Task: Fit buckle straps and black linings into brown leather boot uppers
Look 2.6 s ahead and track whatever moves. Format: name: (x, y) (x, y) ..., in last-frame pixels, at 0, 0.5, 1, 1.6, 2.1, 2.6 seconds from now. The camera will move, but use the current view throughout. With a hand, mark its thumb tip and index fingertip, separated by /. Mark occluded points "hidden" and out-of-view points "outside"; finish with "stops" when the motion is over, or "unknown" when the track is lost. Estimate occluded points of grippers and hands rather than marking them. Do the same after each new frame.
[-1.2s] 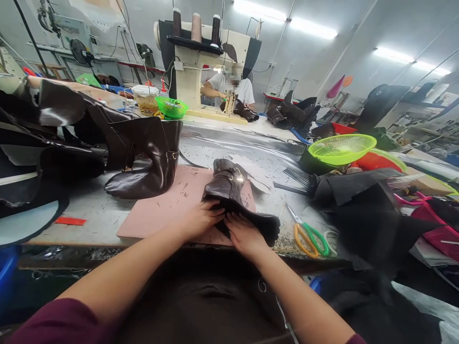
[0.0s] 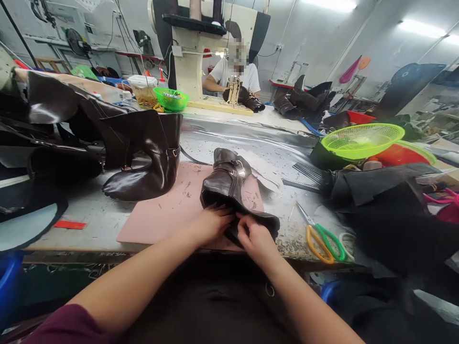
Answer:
brown leather boot upper with gold buckle: (232, 189) (232, 190) (231, 196) (232, 193) (231, 192) (233, 200)
left hand: (228, 226)/(236, 217) (218, 236)/(231, 227) (215, 231)/(222, 225) (217, 213)/(218, 214) (204, 225)/(209, 225) (217, 225)/(219, 223)
right hand: (240, 229)/(235, 223) (237, 244)/(228, 229) (243, 258)/(235, 254) (223, 229)/(221, 218) (226, 235)/(217, 220) (231, 279)/(215, 268)

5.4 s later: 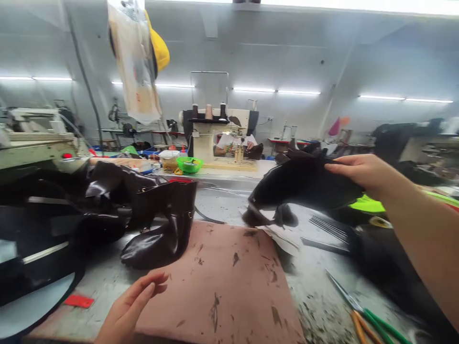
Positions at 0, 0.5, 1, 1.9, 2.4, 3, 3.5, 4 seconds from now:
brown leather boot upper with gold buckle: (301, 186) (278, 185) stops
brown leather boot upper with gold buckle: (39, 234) (39, 234) (60, 217) (230, 271) (208, 264) (209, 265) (210, 267) (209, 270)
left hand: (156, 281)/(164, 276) (96, 274)/(96, 257) (26, 214)/(43, 213) (201, 274)/(206, 263) (232, 291)/(247, 277) (252, 300)/(247, 272) stops
right hand: (325, 165)/(320, 171) (246, 224)/(245, 211) (230, 277)/(220, 266) (278, 259)/(270, 228) (257, 281)/(240, 252) (292, 231)/(299, 237) (267, 221)/(268, 220) (264, 213)/(265, 213)

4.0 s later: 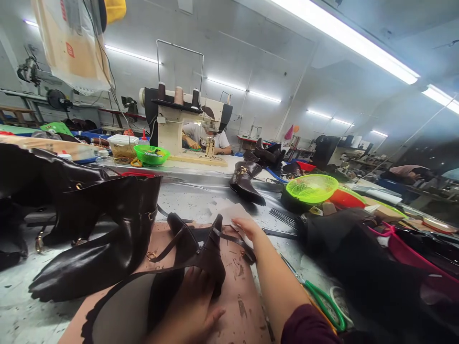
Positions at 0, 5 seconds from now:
brown leather boot upper with gold buckle: (172, 285) (229, 256)
right hand: (234, 212)/(234, 212) (220, 292)/(209, 285)

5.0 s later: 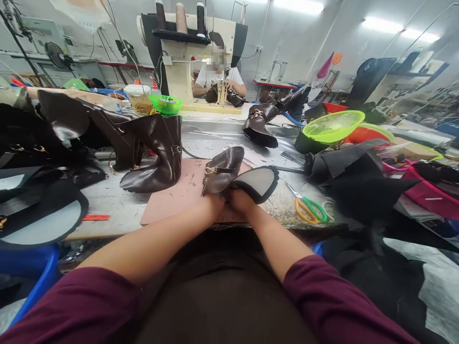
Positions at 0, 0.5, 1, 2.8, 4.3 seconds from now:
brown leather boot upper with gold buckle: (235, 177) (227, 171) (197, 173) hidden (203, 201)
right hand: (229, 196)/(221, 193) (228, 201)/(226, 199) (226, 205)/(228, 181) (262, 156)/(258, 158) unknown

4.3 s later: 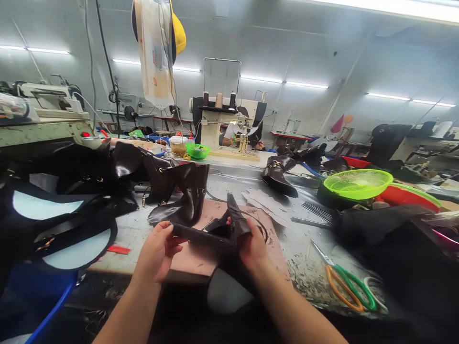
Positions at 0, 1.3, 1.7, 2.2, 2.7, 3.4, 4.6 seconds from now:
brown leather boot upper with gold buckle: (228, 250) (236, 272) (236, 271) (238, 268) (241, 262) (242, 259) (245, 238)
left hand: (173, 228)/(169, 225) (191, 248)/(196, 248) (195, 243)/(196, 246) (222, 260)/(222, 263) (243, 272)/(240, 262) (254, 276)/(252, 264) (241, 269)/(242, 266)

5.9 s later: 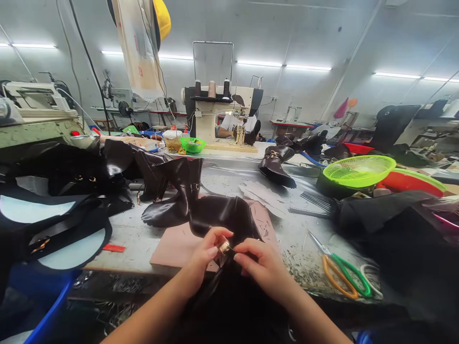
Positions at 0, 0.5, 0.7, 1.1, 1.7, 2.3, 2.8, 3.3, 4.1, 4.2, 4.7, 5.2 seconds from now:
brown leather boot upper with gold buckle: (226, 234) (227, 239) (228, 238) (233, 237) (237, 249) (234, 246) (235, 244) (230, 243) (233, 249) (233, 248) (233, 248) (233, 244)
left hand: (220, 244)/(229, 236) (253, 263)/(250, 255) (259, 265)/(248, 258) (253, 275)/(263, 268) (247, 276)/(246, 267) (246, 284)/(244, 279) (247, 282)/(247, 276) (245, 275)/(240, 271) (249, 280)/(245, 278) (249, 279)/(245, 277) (248, 271)/(238, 272) (247, 272)/(234, 272)
right hand: (234, 258)/(231, 260) (259, 258)/(256, 252) (254, 265)/(249, 257) (232, 322)/(229, 325) (272, 256)/(265, 252) (252, 250)/(243, 251) (255, 254)/(243, 251) (247, 297)/(238, 260) (254, 279)/(255, 282) (256, 281)/(258, 284) (258, 306)/(244, 301) (261, 304)/(252, 310)

